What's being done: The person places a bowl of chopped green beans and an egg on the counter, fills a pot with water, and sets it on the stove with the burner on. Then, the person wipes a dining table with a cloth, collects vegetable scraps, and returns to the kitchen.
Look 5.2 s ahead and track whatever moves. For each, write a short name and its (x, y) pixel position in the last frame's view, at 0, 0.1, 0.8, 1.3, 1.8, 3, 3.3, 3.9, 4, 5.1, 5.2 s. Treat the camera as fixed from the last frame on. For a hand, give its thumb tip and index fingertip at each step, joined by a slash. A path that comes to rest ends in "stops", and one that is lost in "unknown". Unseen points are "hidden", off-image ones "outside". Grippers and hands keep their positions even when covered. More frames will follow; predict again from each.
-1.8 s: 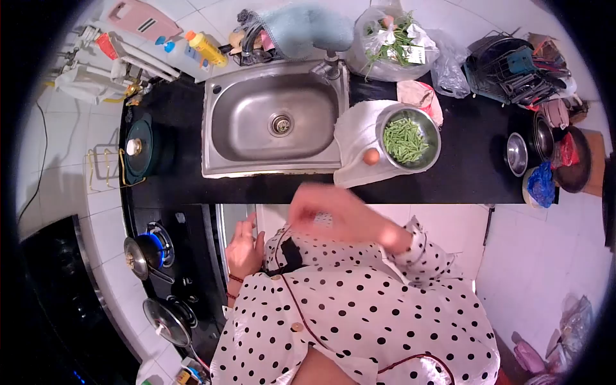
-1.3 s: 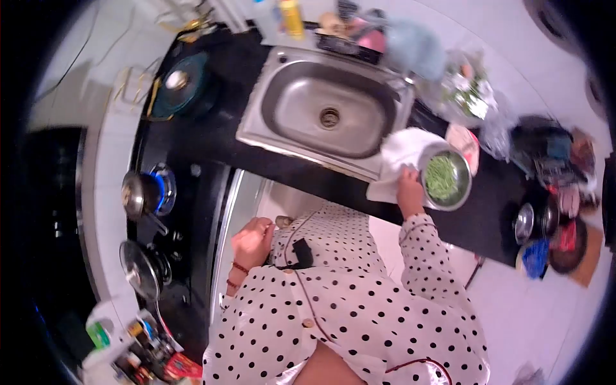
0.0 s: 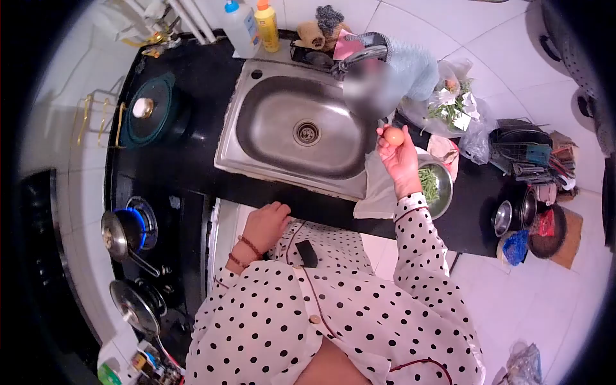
brown egg: (393, 136) (392, 130) (381, 128) (372, 134) (375, 136) (374, 141) (373, 143) (381, 151) (382, 152) (401, 162) (403, 164)
left hand: (289, 219)/(286, 214) (294, 200)/(292, 195) (325, 145)/(323, 139) (368, 138)/(360, 130) (364, 135)/(364, 129) (366, 138)/(366, 131) (370, 146)/(366, 134) (375, 147)/(375, 142) (376, 150)/(377, 142) (392, 163)/(392, 153) (393, 165)/(393, 155)
right hand: (406, 126)/(386, 126) (406, 121)/(387, 120) (391, 117)/(378, 118) (383, 123)/(370, 126) (387, 124)/(372, 126) (390, 133)/(370, 130) (391, 136)/(372, 131) (397, 145)/(378, 140) (398, 145)/(379, 141) (390, 170)/(407, 155) (391, 172)/(409, 156)

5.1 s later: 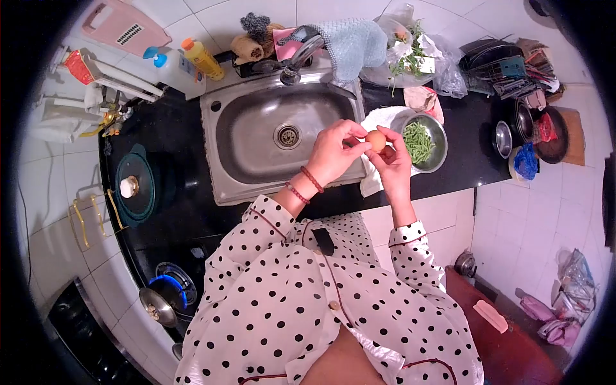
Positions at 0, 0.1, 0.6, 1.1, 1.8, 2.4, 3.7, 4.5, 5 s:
brown egg: (375, 141) (378, 142) (377, 148) (376, 144) (378, 125) (384, 124) (378, 116) stops
chrome faucet lever: (344, 92) (344, 92) (344, 92) (344, 92) (344, 92) (344, 92) (350, 86) (349, 79) (349, 79)
left hand: (366, 145)/(363, 135) (369, 146)/(365, 136) (372, 148)/(367, 140) (367, 148)/(363, 140) (335, 124)/(339, 132) (323, 122)/(328, 131) (286, 87)/(297, 89) (290, 85)/(301, 83) (287, 87)/(299, 85)
right hand: (367, 152)/(379, 130) (369, 153)/(382, 131) (375, 156)/(383, 136) (367, 154)/(380, 133) (374, 129)/(382, 123) (381, 126)/(390, 120) (358, 95)/(357, 88) (269, 96)/(268, 88) (280, 89)/(280, 91)

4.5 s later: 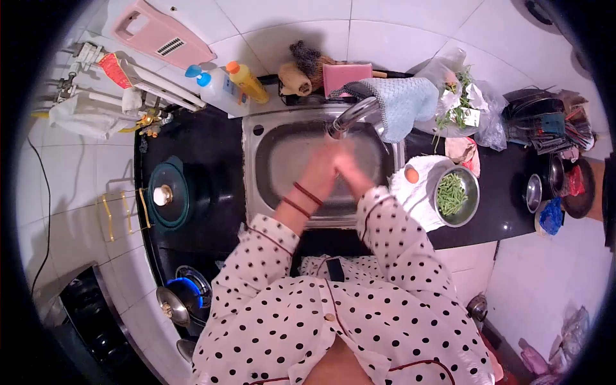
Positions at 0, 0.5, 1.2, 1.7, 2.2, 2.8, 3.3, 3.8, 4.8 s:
left hand: (332, 143)/(344, 141) (330, 142)/(342, 139) (331, 152)/(338, 147) (325, 125)/(335, 138) (328, 129)/(336, 133) (341, 129)/(348, 123) (320, 148)/(331, 150) (316, 180)/(318, 174) (325, 204)/(325, 196)
right hand: (312, 147)/(312, 136) (324, 140)/(323, 141) (325, 132)/(325, 141) (329, 144)/(326, 137) (339, 138)/(337, 144) (361, 133)/(355, 138) (353, 153)/(347, 150) (344, 186)/(341, 183) (381, 127)/(384, 124)

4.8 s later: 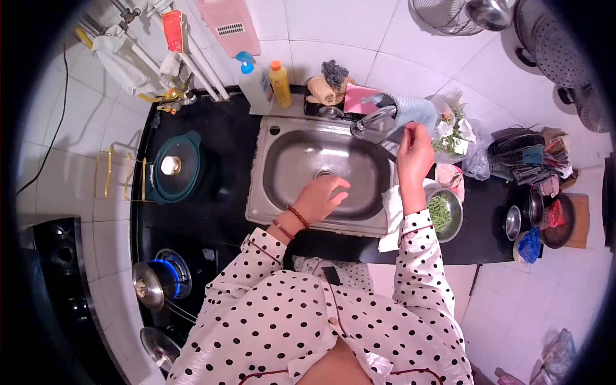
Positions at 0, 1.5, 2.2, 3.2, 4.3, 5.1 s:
light blue dish towel: (414, 113) (338, 187) (357, 176) (352, 184) (378, 111) (411, 111)
left hand: (345, 195)/(345, 187) (364, 184)/(364, 163) (344, 157)/(361, 160) (396, 175)/(390, 192) (312, 206)/(316, 202) (371, 207)/(372, 206)
right hand: (408, 132)/(411, 129) (366, 165)/(372, 151) (352, 177)/(350, 161) (395, 191)/(381, 178) (403, 103)/(417, 88) (463, 150)/(467, 147)

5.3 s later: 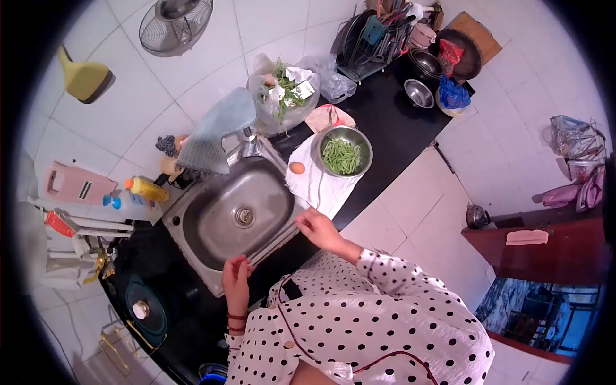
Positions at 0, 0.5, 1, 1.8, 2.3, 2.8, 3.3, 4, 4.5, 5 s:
steel bowl of green beans: (344, 152) (344, 152) (344, 152) (344, 152) (342, 169) (287, 249) (232, 320) (226, 337) (263, 339) hidden
left hand: (243, 263)/(244, 259) (244, 264)/(243, 259) (217, 320)/(202, 312) (219, 316)/(216, 311) (270, 330)/(266, 326) (277, 382)/(273, 381) outside outside outside (475, 365)/(476, 364)
right hand: (300, 223)/(301, 220) (296, 244)/(296, 241) (274, 293)/(273, 291) (306, 240)/(302, 248) (344, 200)/(339, 203) (306, 281)/(307, 283) (249, 327)/(250, 328) (244, 335)/(246, 333) (306, 335)/(309, 334) (393, 360)/(392, 358)

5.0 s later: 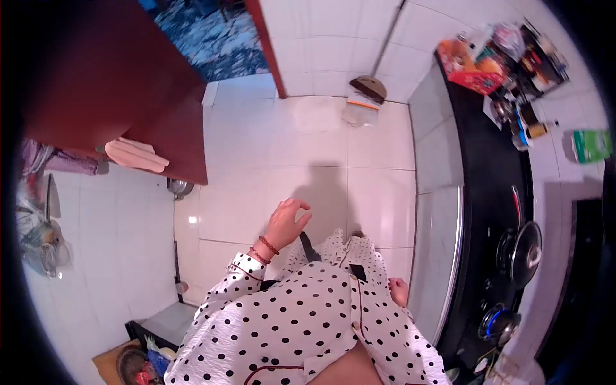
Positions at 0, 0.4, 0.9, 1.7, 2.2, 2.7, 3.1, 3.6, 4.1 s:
left hand: (308, 217)/(305, 210) (242, 169)/(239, 166) (188, 134)/(185, 136) (183, 17)/(181, 18) outside outside outside outside outside
right hand: (391, 280)/(389, 281) (385, 223)/(386, 223) (256, 78)/(257, 80) (256, 42)/(259, 44) (236, 5)/(237, 6) outside outside outside outside

